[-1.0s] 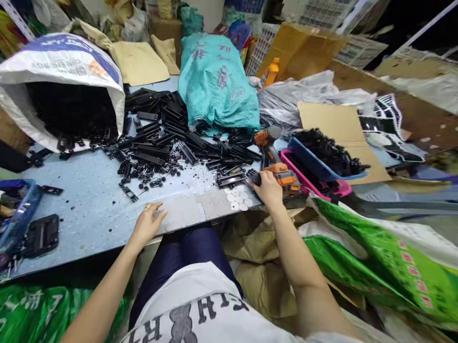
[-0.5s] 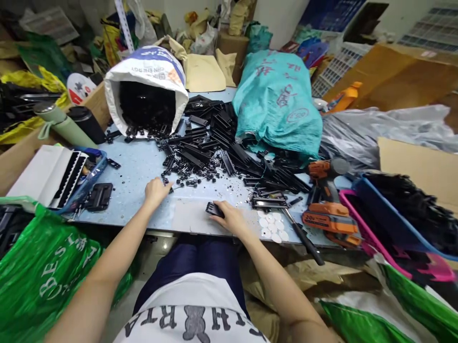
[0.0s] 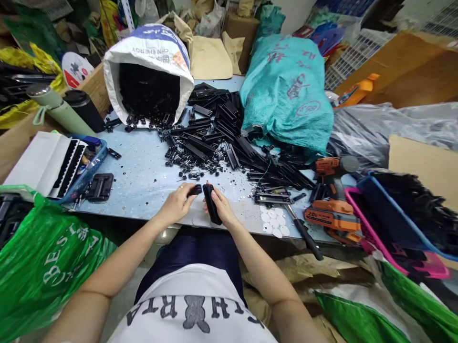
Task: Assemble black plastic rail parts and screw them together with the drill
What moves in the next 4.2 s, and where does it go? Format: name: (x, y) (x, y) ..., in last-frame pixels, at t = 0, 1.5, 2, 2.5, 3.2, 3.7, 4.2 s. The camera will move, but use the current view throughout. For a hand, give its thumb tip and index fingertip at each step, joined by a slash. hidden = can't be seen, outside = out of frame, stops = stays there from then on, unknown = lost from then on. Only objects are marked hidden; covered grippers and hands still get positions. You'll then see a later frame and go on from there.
wide black plastic rail: (211, 204) (202, 210) (198, 206) (195, 204) (193, 202) (190, 204) (188, 208)
narrow black plastic rail: hidden hidden hidden hidden (276, 149) (221, 222) (212, 221)
left hand: (193, 196)/(196, 188) (199, 198)/(197, 184) (196, 217)/(202, 208) (204, 212)/(210, 209) (202, 205)/(208, 198) (206, 208)/(208, 201) (208, 227)/(206, 206)
right hand: (212, 192)/(207, 184) outside unknown

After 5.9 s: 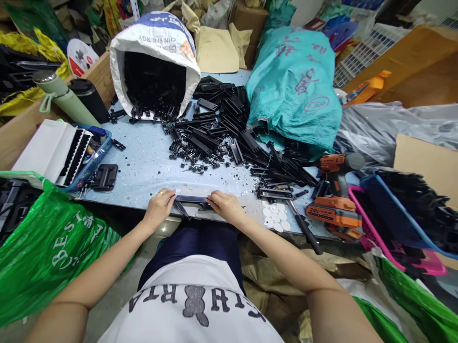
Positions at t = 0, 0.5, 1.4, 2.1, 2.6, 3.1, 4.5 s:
wide black plastic rail: (191, 200) (195, 201) (212, 250) (194, 173) stops
narrow black plastic rail: (207, 207) (208, 208) (225, 256) (194, 168) stops
wide black plastic rail: hidden hidden hidden (197, 142) (205, 199) (220, 198) (201, 199)
short black plastic link: hidden hidden hidden hidden (167, 143) (208, 185) hidden
left hand: (175, 196)/(177, 192) (203, 211)/(202, 200) (211, 218)/(214, 209) (171, 150)/(169, 147) (170, 146)/(165, 142) (207, 190)/(212, 178) (202, 199)/(211, 195)
right hand: (208, 201)/(209, 202) (209, 213)/(207, 198) (217, 228)/(202, 214) (196, 154)/(200, 145) (205, 204)/(203, 189) (217, 188)/(212, 175) (283, 153)/(274, 154)

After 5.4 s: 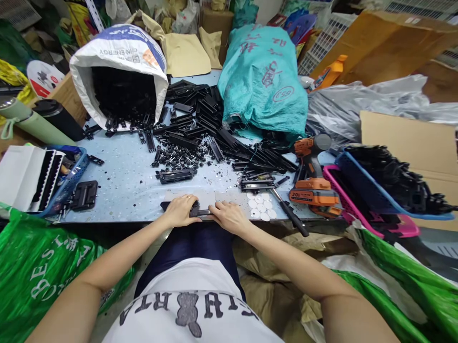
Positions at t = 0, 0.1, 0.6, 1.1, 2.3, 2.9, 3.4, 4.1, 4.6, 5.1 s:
wide black plastic rail: (180, 206) (180, 206) (192, 200) (192, 200) (194, 201) (193, 202) (194, 201) (198, 239) (187, 208) (196, 229)
narrow black plastic rail: (205, 213) (204, 210) (212, 208) (220, 207) (211, 207) (211, 209) (213, 207) (211, 248) (208, 205) (203, 224)
left hand: (202, 220)/(198, 203) (201, 216)/(197, 203) (171, 163)/(171, 159) (157, 164)/(161, 162) (172, 200)/(180, 197) (172, 203)/(180, 198) (208, 215)/(203, 201) (183, 219)/(187, 232) (182, 195)/(175, 203) (181, 223)/(174, 223)
right hand: (210, 215)/(213, 210) (209, 213)/(211, 207) (217, 208)/(219, 202) (212, 167)/(209, 163) (211, 201)/(204, 198) (211, 205)/(204, 197) (211, 213)/(206, 201) (212, 227)/(216, 233) (186, 216)/(189, 201) (208, 231)/(216, 220)

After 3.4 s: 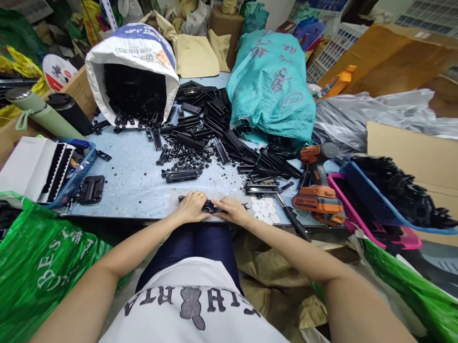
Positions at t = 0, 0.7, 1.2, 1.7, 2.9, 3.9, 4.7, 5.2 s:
wide black plastic rail: (198, 202) (205, 240) (192, 208) (201, 230) (181, 186) stops
narrow black plastic rail: (217, 209) (217, 249) (213, 207) (210, 225) (182, 180) stops
wide black plastic rail: (221, 152) (221, 152) (221, 152) (221, 152) (207, 152) (214, 197) (213, 196) (217, 197)
short black plastic link: (103, 155) (103, 155) (103, 155) (103, 155) hidden (186, 205) (199, 194) (202, 191)
left hand: (212, 216)/(207, 202) (192, 218)/(194, 232) (188, 195)/(180, 203) (188, 222)/(180, 222) (112, 153)/(108, 156) (191, 198)/(197, 197) (196, 186)/(201, 182) (204, 201)/(202, 186)
right hand: (215, 214)/(210, 203) (220, 228)/(222, 234) (191, 216)/(195, 201) (214, 232)/(221, 222) (209, 155)/(212, 149) (208, 202)/(213, 194) (211, 194)/(210, 180) (214, 189)/(212, 179)

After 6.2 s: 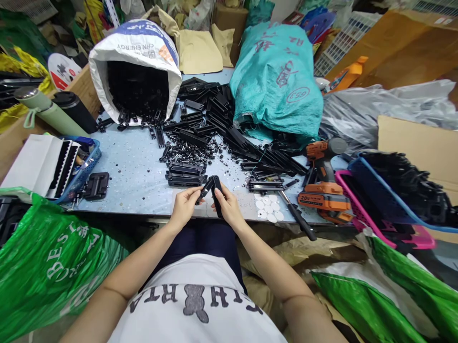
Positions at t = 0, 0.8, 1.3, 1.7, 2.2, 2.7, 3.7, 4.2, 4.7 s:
wide black plastic rail: (217, 195) (218, 198) (222, 204) (226, 188) (231, 176) stops
short black plastic link: (205, 191) (203, 196) (199, 211) (177, 198) (201, 201) (200, 202) (250, 225) outside outside
left hand: (200, 191)/(204, 188) (205, 196)/(208, 190) (204, 209)/(202, 216) (179, 195)/(182, 191) (203, 196)/(206, 195) (206, 201)/(203, 199) (244, 227)/(237, 208) (226, 220)/(224, 211) (204, 208)/(201, 200)
right hand: (216, 190)/(214, 180) (214, 192)/(210, 183) (223, 211)/(215, 201) (223, 198)/(224, 184) (205, 208)/(202, 201) (272, 195)/(265, 193) unknown

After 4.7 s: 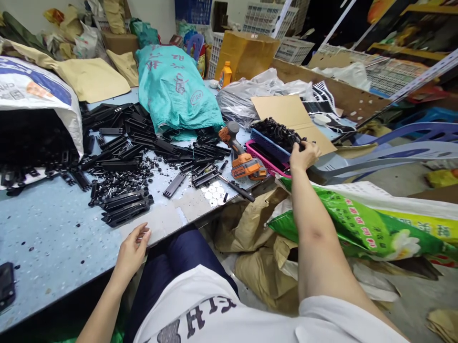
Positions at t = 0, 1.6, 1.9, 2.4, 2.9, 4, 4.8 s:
wide black plastic rail: (174, 185) (143, 230) (126, 217) (148, 221) (154, 222) (152, 233) (149, 221)
short black plastic link: hidden (66, 202) (63, 205) (61, 203) (136, 221) hidden (144, 240)
left hand: (152, 232)/(149, 224) (75, 206)/(67, 209) (68, 213)/(65, 214) (65, 212)/(59, 212) (139, 227)/(141, 213) (145, 229)/(145, 210) (137, 212)/(137, 202)
right hand: (299, 145)/(302, 143) (141, 238)/(133, 228) (123, 226)/(119, 214) (131, 217)/(129, 215) (144, 212)/(140, 203) (161, 188)/(157, 177) (185, 161)/(184, 157)

